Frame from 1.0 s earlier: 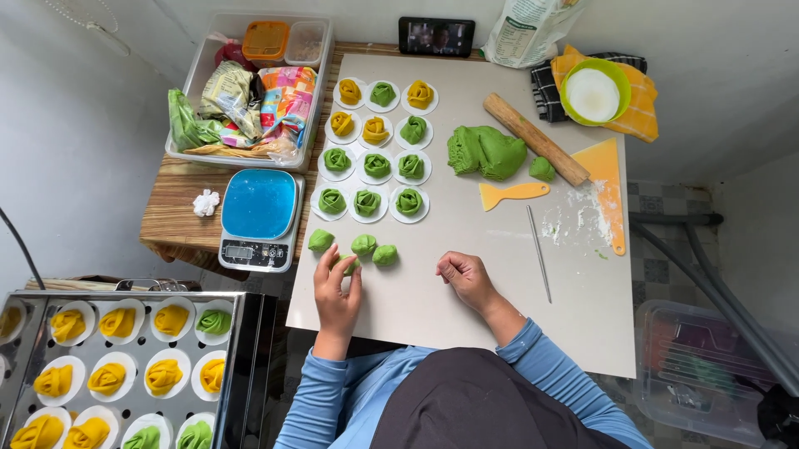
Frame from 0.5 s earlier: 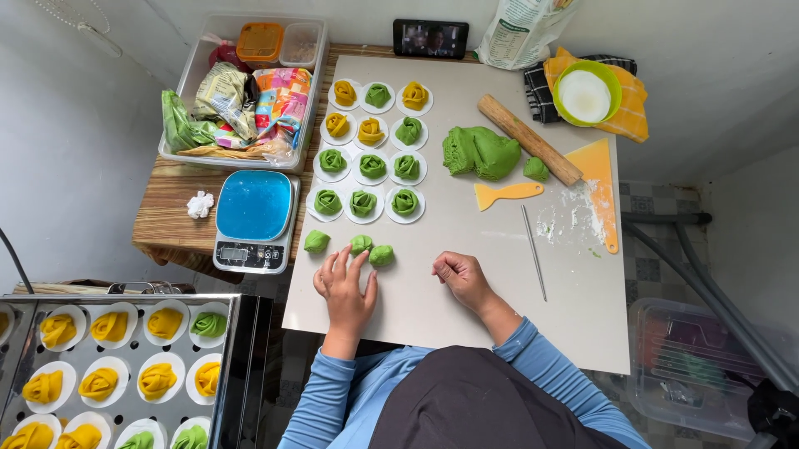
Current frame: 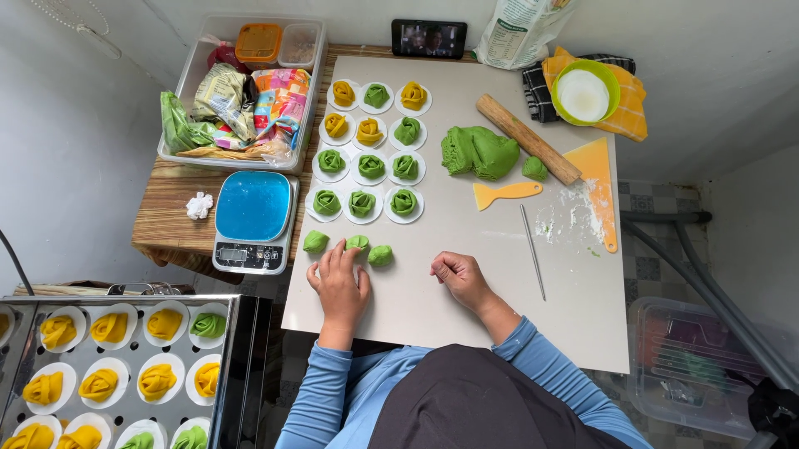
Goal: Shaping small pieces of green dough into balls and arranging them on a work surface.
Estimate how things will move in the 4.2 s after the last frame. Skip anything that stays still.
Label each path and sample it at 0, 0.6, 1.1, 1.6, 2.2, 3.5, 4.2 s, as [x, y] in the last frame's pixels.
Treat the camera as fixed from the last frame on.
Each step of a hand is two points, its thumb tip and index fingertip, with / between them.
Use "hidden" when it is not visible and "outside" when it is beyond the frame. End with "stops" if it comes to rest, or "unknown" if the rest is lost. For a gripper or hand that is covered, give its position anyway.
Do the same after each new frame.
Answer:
small green dough ball: [315, 242] [315, 242] [316, 241] [416, 270] [483, 321] [445, 290] hidden
left hand: [358, 270]/[358, 250] [324, 255]/[311, 237] [323, 248]/[309, 231] [422, 284]/[410, 257] [435, 287]/[428, 261] [462, 294]/[463, 258] [436, 243]/[440, 269]
right hand: [431, 259]/[432, 275] [510, 263]/[505, 257] [520, 252]/[519, 250] [444, 285]/[446, 247] [459, 310]/[482, 322] [474, 253]/[451, 251] [464, 256]/[463, 246]

